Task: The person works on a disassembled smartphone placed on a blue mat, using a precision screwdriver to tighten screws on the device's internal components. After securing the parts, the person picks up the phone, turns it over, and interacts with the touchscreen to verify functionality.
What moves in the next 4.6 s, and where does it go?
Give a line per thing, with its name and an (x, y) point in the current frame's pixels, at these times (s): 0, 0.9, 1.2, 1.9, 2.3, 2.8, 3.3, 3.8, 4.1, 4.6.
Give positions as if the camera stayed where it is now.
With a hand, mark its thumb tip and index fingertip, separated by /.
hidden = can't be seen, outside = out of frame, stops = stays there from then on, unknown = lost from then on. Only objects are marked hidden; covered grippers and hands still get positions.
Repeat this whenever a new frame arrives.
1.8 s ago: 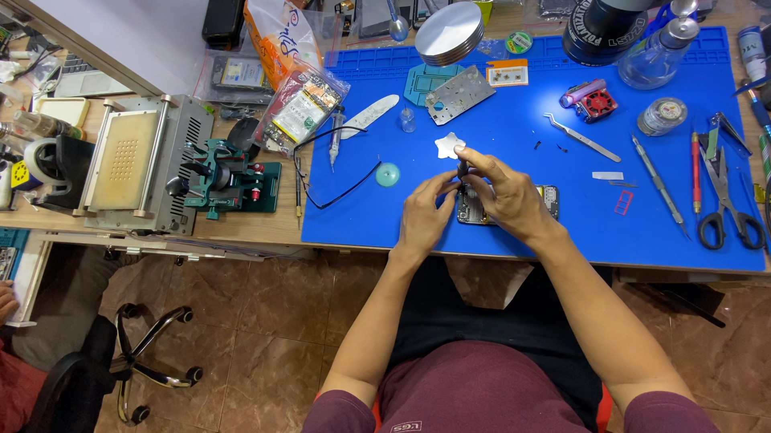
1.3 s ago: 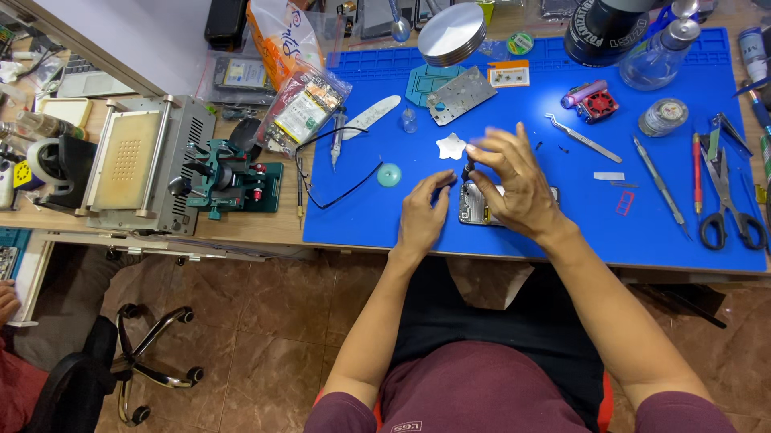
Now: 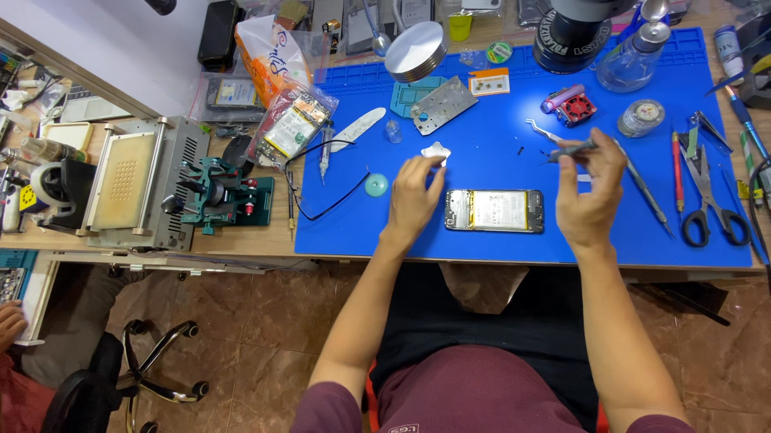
grey precision screwdriver: (571, 150) (587, 151) (514, 160) (486, 174) (480, 175) (478, 177) (478, 179) (472, 181) (475, 174) (442, 189)
left hand: (444, 169)/(444, 159) (475, 155)/(469, 143) (455, 180)/(454, 163) (440, 183)/(438, 171) (437, 183)/(434, 173) (432, 185)/(430, 174) (431, 188)/(431, 176) (431, 188)/(431, 178) (442, 198)/(437, 183) (437, 221)/(440, 195)
right hand: (566, 157)/(593, 131) (586, 155)/(628, 132) (516, 167)/(552, 136) (483, 180)/(524, 159) (476, 181)/(518, 162) (475, 185)/(516, 165) (476, 186)/(516, 164) (469, 189)/(507, 166) (471, 184)/(501, 151) (447, 199)/(441, 172)

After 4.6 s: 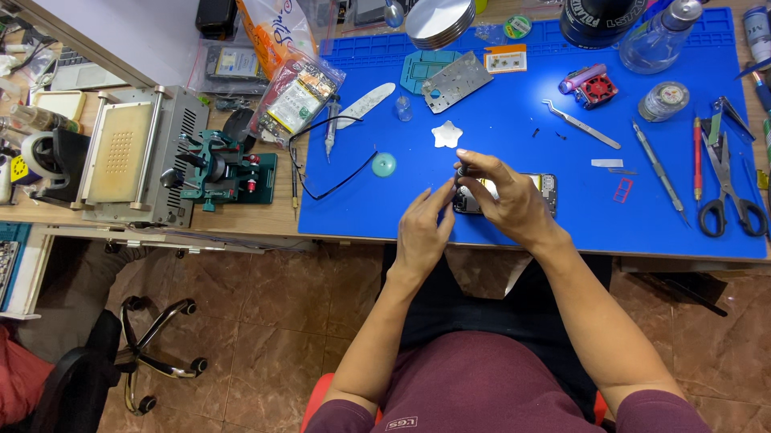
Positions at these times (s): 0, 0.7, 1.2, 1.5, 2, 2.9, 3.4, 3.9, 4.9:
grey precision screwdriver: (460, 170) (461, 181) (461, 186) (471, 180) (462, 183) (602, 120) stops
smartphone without back cover: (496, 194) (496, 194) (496, 194) (496, 194) (496, 194) (496, 194) (517, 191) (529, 124) (489, 126)
left hand: (449, 205)/(453, 177) (437, 199)/(439, 172) (430, 194)/(435, 172) (432, 194)/(437, 173) (434, 203)/(442, 169) (434, 207)/(437, 165) (423, 198)/(425, 165) (475, 151)/(485, 129) (508, 174)/(460, 123)
right hand: (463, 181)/(459, 152) (450, 198)/(449, 164) (466, 191)/(452, 171) (461, 187)/(462, 168) (457, 194)/(456, 174) (522, 193)/(524, 152) (510, 224)/(515, 174) (549, 131)/(514, 123) (516, 132)/(511, 127)

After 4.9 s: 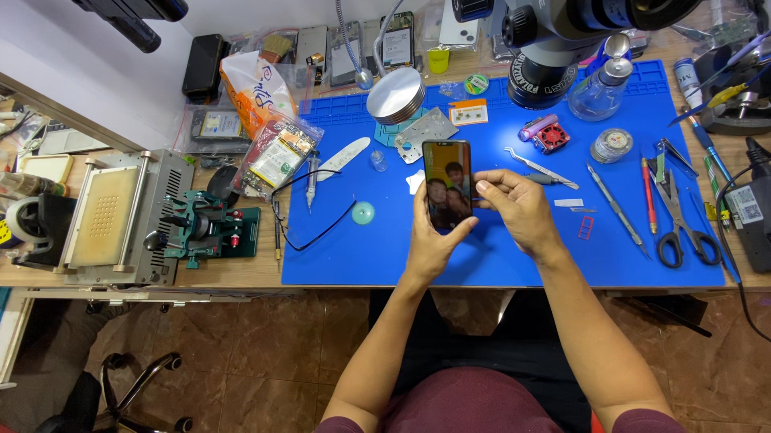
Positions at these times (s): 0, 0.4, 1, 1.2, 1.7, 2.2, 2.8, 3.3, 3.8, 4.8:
smartphone without back cover: (448, 185) (452, 189) (451, 192) (448, 190) (450, 194) (449, 194) (450, 195) (447, 195) (463, 184) (475, 185)
left hand: (475, 221)/(428, 175) (419, 185)/(464, 182) (419, 188)/(458, 180) (418, 188)/(453, 177) (422, 187)/(456, 180) (420, 189)/(455, 183) (422, 192)/(462, 188) (420, 192)/(459, 184) (463, 200)/(450, 167) (451, 184)/(450, 181)
right hand: (479, 183)/(474, 177) (476, 190)/(476, 175) (503, 180)/(518, 142) (505, 194)/(507, 163) (470, 216)/(476, 175) (491, 210)/(490, 183) (499, 186)/(492, 186) (483, 206)/(482, 189) (463, 232)/(496, 173) (464, 227)/(496, 178)

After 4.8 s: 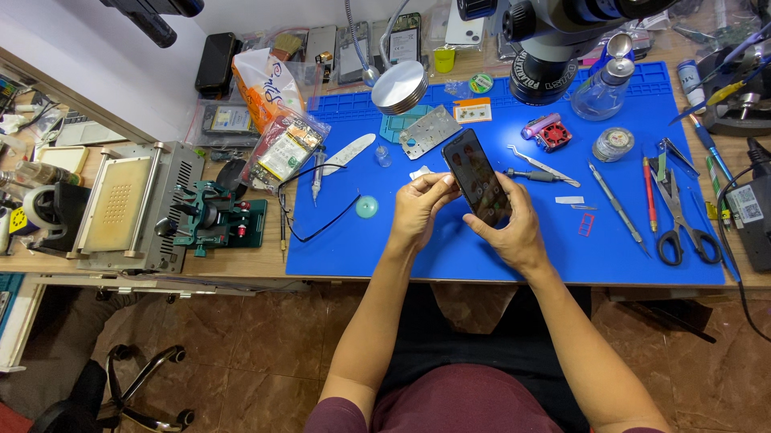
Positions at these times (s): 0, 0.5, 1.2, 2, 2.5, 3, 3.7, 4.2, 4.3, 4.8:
smartphone without back cover: (476, 179) (475, 179) (475, 180) (475, 179) (474, 180) (475, 179) (475, 181) (471, 182) (461, 186) (414, 201)
left hand: (453, 178)/(452, 175) (453, 179)/(452, 176) (453, 177)/(452, 173) (454, 178)/(453, 173) (453, 178)/(452, 173) (454, 177)/(453, 173) (452, 178)/(452, 174) (460, 206)/(464, 188) (453, 205)/(455, 186) (401, 203)/(407, 201)
right hand: (464, 220)/(497, 173) (463, 219)/(495, 173) (463, 219)/(493, 173) (462, 219)/(492, 174) (462, 219)/(493, 173) (462, 219)/(492, 173) (461, 220)/(493, 174) (457, 223)/(494, 177) (447, 227)/(488, 180) (460, 216)/(460, 195)

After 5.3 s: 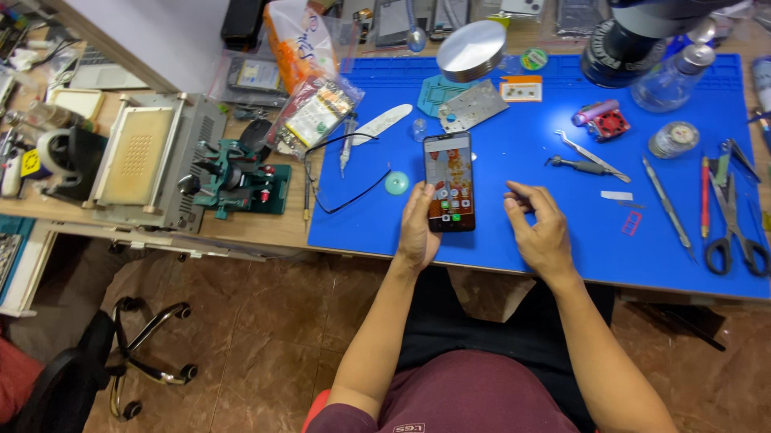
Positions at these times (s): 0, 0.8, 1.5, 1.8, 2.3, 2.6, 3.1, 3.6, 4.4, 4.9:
smartphone without back cover: (449, 183) (411, 186) (447, 179) (450, 178) (453, 190) (454, 193) (455, 193) (458, 206) (452, 191) (455, 190)
grey perforated metal plate: (471, 107) (471, 107) (480, 90) (493, 92) stops
grey sliding desk drawer: hidden hidden hidden hidden (579, 271) (598, 316) (592, 318) stops
red phone back cover: hidden hidden hidden hidden hidden (534, 332) (534, 332) (526, 326) (524, 218) (524, 218)
left hand: (430, 184)/(439, 184) (383, 193)/(404, 180) (418, 179)/(438, 163) (418, 177)/(443, 165) (427, 188)/(447, 174) (431, 195)/(435, 170) (426, 196)/(446, 178) (444, 211)/(441, 176) (423, 191)/(445, 179) (428, 193)/(447, 178)
right hand: (507, 199)/(508, 183) (589, 171)/(591, 153) (484, 124)/(496, 64) (488, 309)/(478, 323) (525, 264)/(523, 261) (526, 336)/(526, 334) (503, 406)/(498, 385) (538, 362)/(548, 312) (588, 221)/(587, 217) (598, 197)/(597, 224)

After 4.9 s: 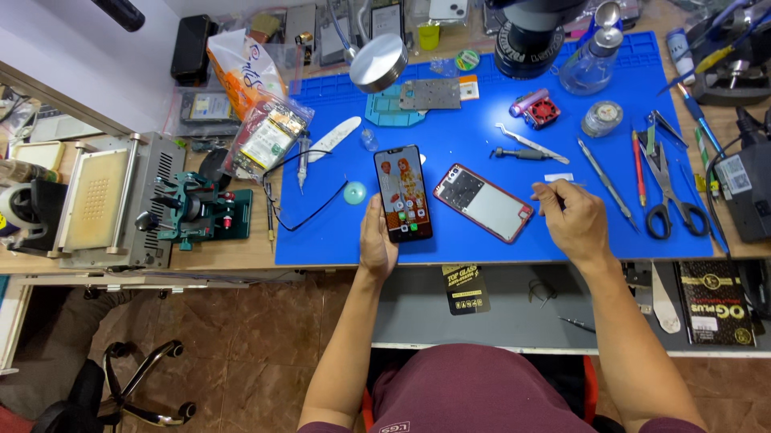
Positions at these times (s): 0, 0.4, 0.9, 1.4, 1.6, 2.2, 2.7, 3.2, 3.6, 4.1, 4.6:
smartphone without back cover: (404, 194) (406, 184) (400, 180) (354, 195) (346, 197) (346, 198) (358, 204) (400, 193) (404, 190) (407, 191) (396, 180)
white cleaning cloth: hidden hidden hidden hidden (211, 43) (173, 7) (383, 154) (440, 203) (447, 203) (452, 203) (466, 175)
left hand: (377, 200)/(395, 183) (383, 189)/(396, 175) (375, 183)/(397, 164) (329, 201)/(356, 177) (321, 205)/(347, 181) (323, 205)/(348, 181) (338, 202)/(369, 194) (379, 185)/(411, 182) (381, 182)/(414, 178) (383, 181)/(417, 178) (371, 180)/(405, 169)
right hand: (535, 182)/(540, 208) (520, 163)/(530, 182) (549, 143)/(543, 135) (283, 96)/(276, 93) (237, 73)/(220, 75) (219, 42)/(211, 37) (384, 126)/(377, 124) (413, 184)/(410, 180) (424, 181)/(426, 180) (426, 181)/(429, 180) (494, 170)/(489, 131)

